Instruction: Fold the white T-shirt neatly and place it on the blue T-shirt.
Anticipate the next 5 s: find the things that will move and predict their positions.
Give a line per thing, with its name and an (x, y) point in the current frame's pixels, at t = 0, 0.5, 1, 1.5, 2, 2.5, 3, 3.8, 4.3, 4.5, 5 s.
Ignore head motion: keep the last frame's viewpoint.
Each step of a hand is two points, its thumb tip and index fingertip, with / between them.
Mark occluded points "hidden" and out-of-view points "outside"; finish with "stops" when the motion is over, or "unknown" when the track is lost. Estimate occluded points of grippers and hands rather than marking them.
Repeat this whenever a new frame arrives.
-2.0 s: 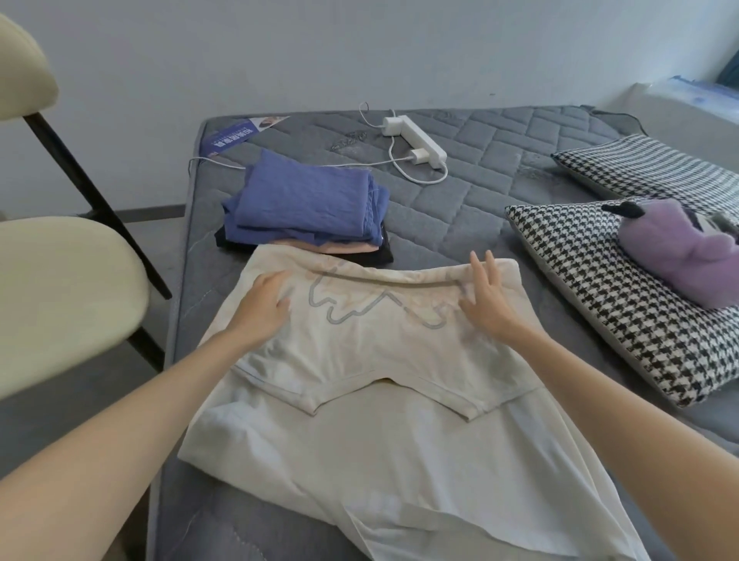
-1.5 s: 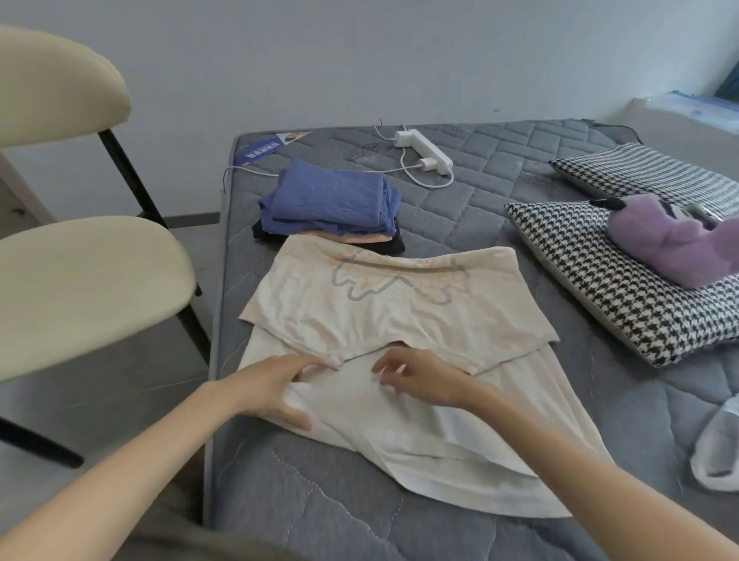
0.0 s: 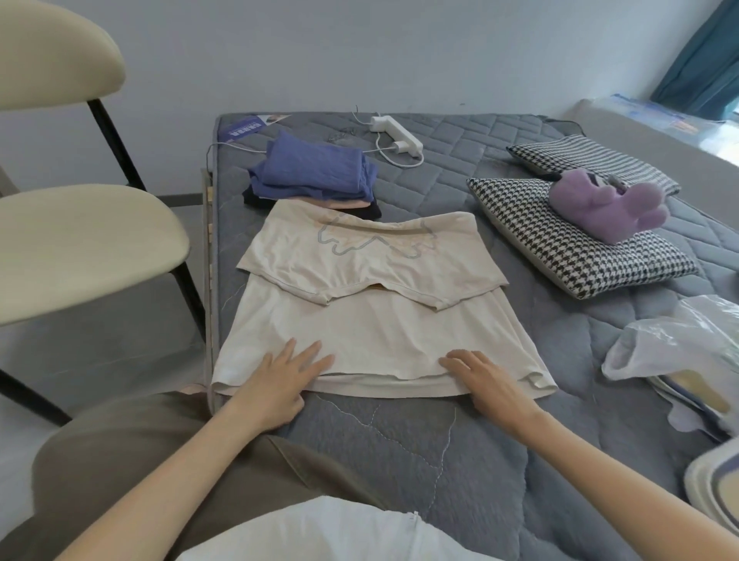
white printed T-shirt: (381, 310) (381, 313) (379, 311) (382, 314) (384, 269) (379, 246) (378, 240) (380, 252) stops
left hand: (295, 389)/(331, 349) (285, 380)/(327, 362) (246, 383)/(314, 350) (244, 386)/(296, 339) (240, 271)/(254, 271) (257, 198)/(267, 205) (276, 185)/(288, 189) (364, 259)/(369, 245) (359, 241)/(359, 219) (342, 231)/(341, 209) (349, 276)/(348, 242)
right hand: (478, 387)/(439, 354) (514, 410)/(477, 385) (549, 397)/(529, 385) (517, 389)/(496, 370) (521, 300)/(511, 290) (504, 222)/(494, 223) (485, 211)/(472, 213) (401, 257)/(402, 253) (397, 241)/(394, 222) (397, 236)/(397, 217) (417, 282)/(411, 259)

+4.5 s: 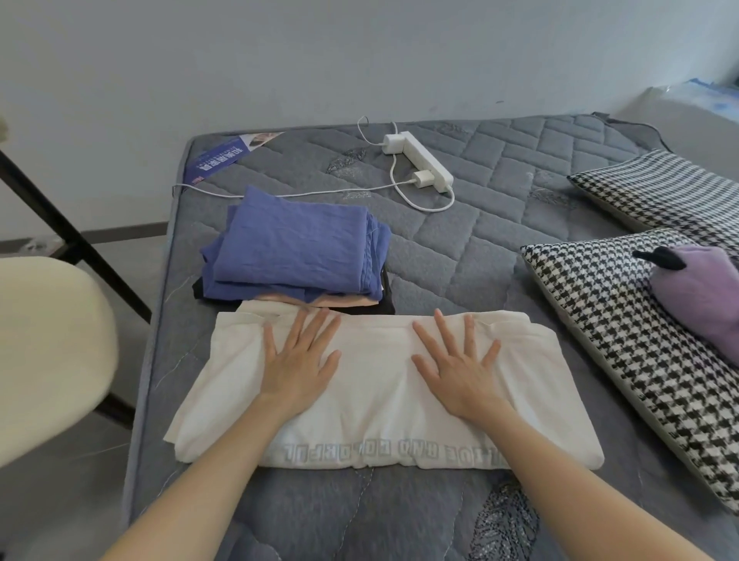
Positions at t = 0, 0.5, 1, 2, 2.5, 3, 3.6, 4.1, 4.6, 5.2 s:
white printed T-shirt: (381, 390) (381, 390) (385, 373) (412, 424) (406, 501) (399, 521) stops
left hand: (336, 346)/(334, 310) (338, 467)/(339, 392) (228, 403)/(267, 372) (186, 458)/(246, 406) outside/(262, 529) outside/(272, 524) outside/(265, 525) outside/(289, 490) (313, 464)/(307, 414) (285, 430)/(283, 387)
right hand: (417, 354)/(418, 320) (451, 473)/(440, 413) (539, 414)/(512, 386) (612, 458)/(572, 437) (600, 550)/(569, 527) outside/(618, 528) outside/(619, 535) (390, 533)/(371, 468) (344, 461)/(335, 415) (505, 428)/(506, 390)

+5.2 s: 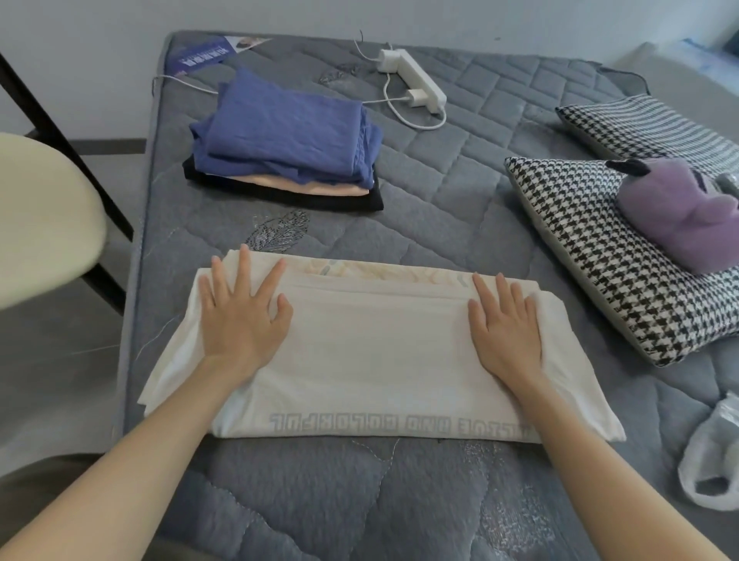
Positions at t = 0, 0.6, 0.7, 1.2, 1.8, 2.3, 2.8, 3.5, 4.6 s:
white printed T-shirt: (379, 353) (379, 353) (379, 353) (377, 363) (355, 376) (310, 372) (405, 371) (414, 354) (418, 360)
left hand: (278, 295)/(275, 259) (234, 322)/(192, 284) (225, 335)/(172, 297) (194, 386)/(155, 387) (183, 391)/(177, 391) (107, 329)/(73, 352) (344, 369)/(349, 359) (269, 406)/(289, 351) (264, 422)/(335, 382)
right hand: (477, 304)/(481, 276) (470, 288)/(471, 258) (425, 284)/(425, 253) (227, 316)/(172, 294) (222, 304)/(202, 292) (183, 243)/(165, 245) (387, 281)/(368, 280) (371, 286)/(383, 301) (412, 339)/(426, 309)

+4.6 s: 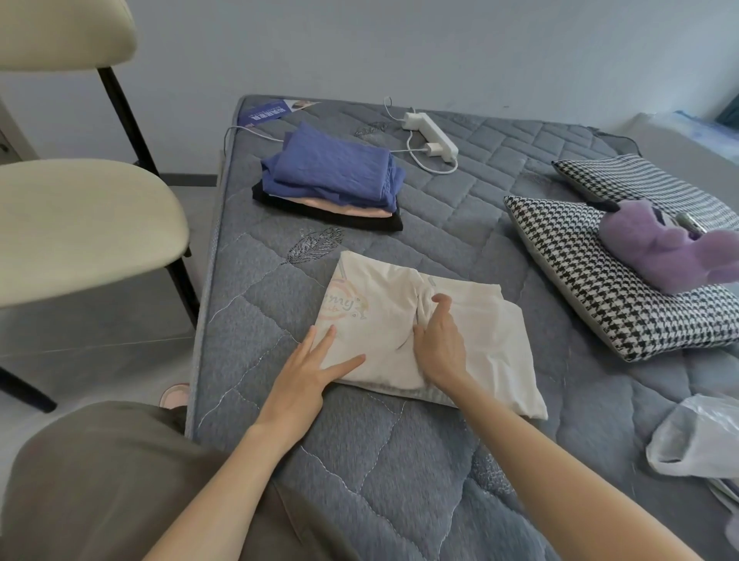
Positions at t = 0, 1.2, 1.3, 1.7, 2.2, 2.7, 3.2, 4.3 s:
white printed T-shirt: (425, 333) (417, 346) (418, 341) (421, 336) (301, 293) (330, 290) (342, 293) (347, 300)
left hand: (303, 374)/(361, 344) (333, 345)/(333, 347) (335, 347)/(332, 347) (333, 349)/(328, 333) (212, 268)/(202, 243) (324, 298)/(326, 270) (372, 340)/(387, 317) (328, 304)/(306, 273)
right hand: (421, 324)/(433, 301) (361, 271)/(323, 270) (351, 267)/(324, 273) (337, 267)/(329, 271) (275, 195)/(263, 191) (377, 227)/(367, 224) (404, 267)/(394, 261) (355, 255)/(339, 239)

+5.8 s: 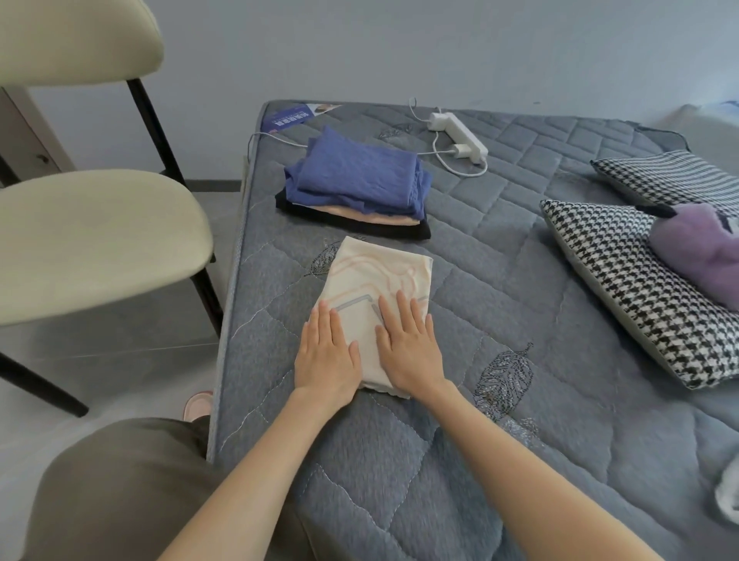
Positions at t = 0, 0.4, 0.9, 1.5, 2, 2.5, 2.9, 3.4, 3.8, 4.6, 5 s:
white printed T-shirt: (372, 315) (372, 315) (372, 315) (372, 315) (372, 315) (370, 316) (369, 316) (336, 307) (333, 311) (337, 310) (341, 289)
left hand: (351, 334)/(326, 301) (357, 310)/(346, 276) (360, 269)/(351, 239) (346, 296)/(339, 269) (339, 315)/(337, 288) (337, 298)/(322, 284) (341, 297)/(329, 289) (342, 343)/(338, 337) (296, 319)/(290, 323) (293, 264)/(276, 288) (285, 243)/(283, 250)
right hand: (381, 323)/(385, 292) (392, 295)/(404, 268) (392, 290)/(410, 263) (389, 301)/(409, 274) (387, 322)/(406, 290) (398, 312)/(429, 298) (392, 311)/(412, 299) (351, 279)/(331, 246) (380, 290)/(380, 260) (394, 306)/(422, 299) (402, 278)/(417, 273)

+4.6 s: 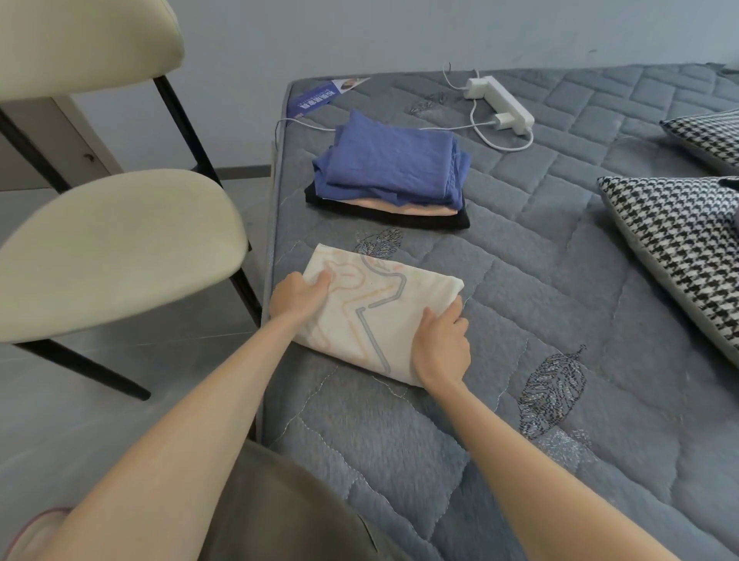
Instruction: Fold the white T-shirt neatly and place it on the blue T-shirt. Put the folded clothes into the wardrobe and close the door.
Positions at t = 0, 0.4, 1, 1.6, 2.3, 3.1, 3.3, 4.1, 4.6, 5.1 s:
white printed T-shirt: (372, 312) (375, 293) (392, 108) (387, 153) (391, 169) (382, 203) (371, 235) (95, 266) outside hidden
stack of folded blue, peach and black clothes: (390, 171) (390, 171) (390, 171) (390, 171) (388, 181) (380, 225) (373, 267) (87, 366) outside hidden
left hand: (325, 266)/(310, 289) (317, 245)/(314, 252) (321, 61)/(323, 74) (374, 141)/(376, 127) (374, 138)/(341, 129) (354, 167)/(325, 167) (339, 199)/(300, 196) outside outside unknown
right hand: (431, 308)/(461, 298) (440, 279)/(455, 272) (462, 68)/(478, 64) (404, 137)/(403, 121) (419, 149)/(451, 139) (414, 183)/(432, 188) (408, 208)/(425, 211) (145, 197)/(183, 174) outside unknown

